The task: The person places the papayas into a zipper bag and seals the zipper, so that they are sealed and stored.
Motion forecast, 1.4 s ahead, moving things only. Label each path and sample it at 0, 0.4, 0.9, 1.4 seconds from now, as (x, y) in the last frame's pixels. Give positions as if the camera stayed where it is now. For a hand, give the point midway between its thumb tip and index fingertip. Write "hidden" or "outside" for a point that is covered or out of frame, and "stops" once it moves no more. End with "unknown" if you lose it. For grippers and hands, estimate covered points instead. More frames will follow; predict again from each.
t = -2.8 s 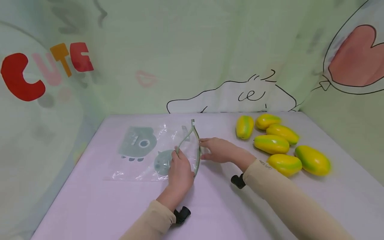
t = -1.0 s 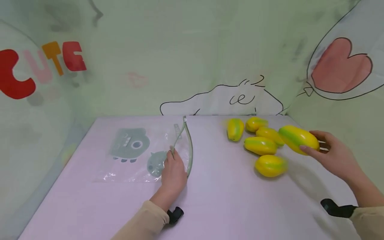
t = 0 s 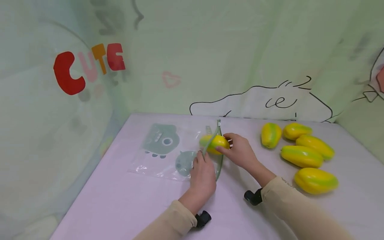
yellow-green papaya: (215, 144) (204, 141) (191, 137) hidden
right hand: (229, 142) (220, 141) (210, 138) unknown

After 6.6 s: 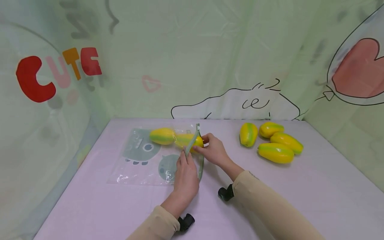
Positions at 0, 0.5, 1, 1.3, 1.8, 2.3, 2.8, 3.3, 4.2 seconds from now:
yellow-green papaya: (189, 141) (183, 141) (180, 140) (176, 142) stops
yellow-green papaya: (275, 153) (275, 153) (275, 153) (275, 153) (275, 153) (275, 153) (275, 153) (274, 156) (263, 147)
right hand: (206, 143) (202, 141) (198, 142) (197, 144) (215, 142) (282, 135) (296, 149) (294, 154) (282, 147)

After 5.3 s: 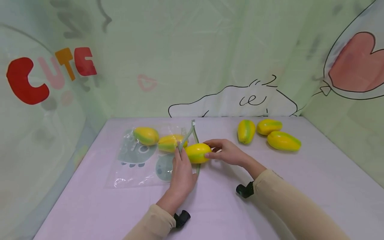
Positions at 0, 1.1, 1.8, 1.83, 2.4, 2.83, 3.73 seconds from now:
yellow-green papaya: (197, 153) (186, 150) (173, 153) (172, 153) (168, 154) stops
right hand: (213, 149) (203, 149) (196, 150) (196, 151) (213, 149) (248, 140) (310, 128)

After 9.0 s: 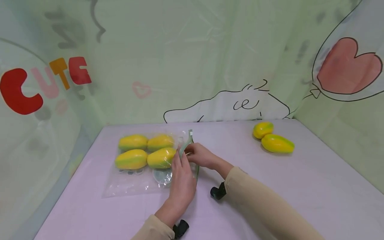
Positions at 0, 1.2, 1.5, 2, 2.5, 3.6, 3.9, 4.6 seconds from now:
yellow-green papaya: (278, 143) (278, 143) (278, 143) (274, 144) (271, 142) (255, 141) (233, 149) (185, 165)
right hand: (189, 155) (235, 138) (264, 127) (279, 131) (276, 142) (270, 133) (250, 140) (205, 159)

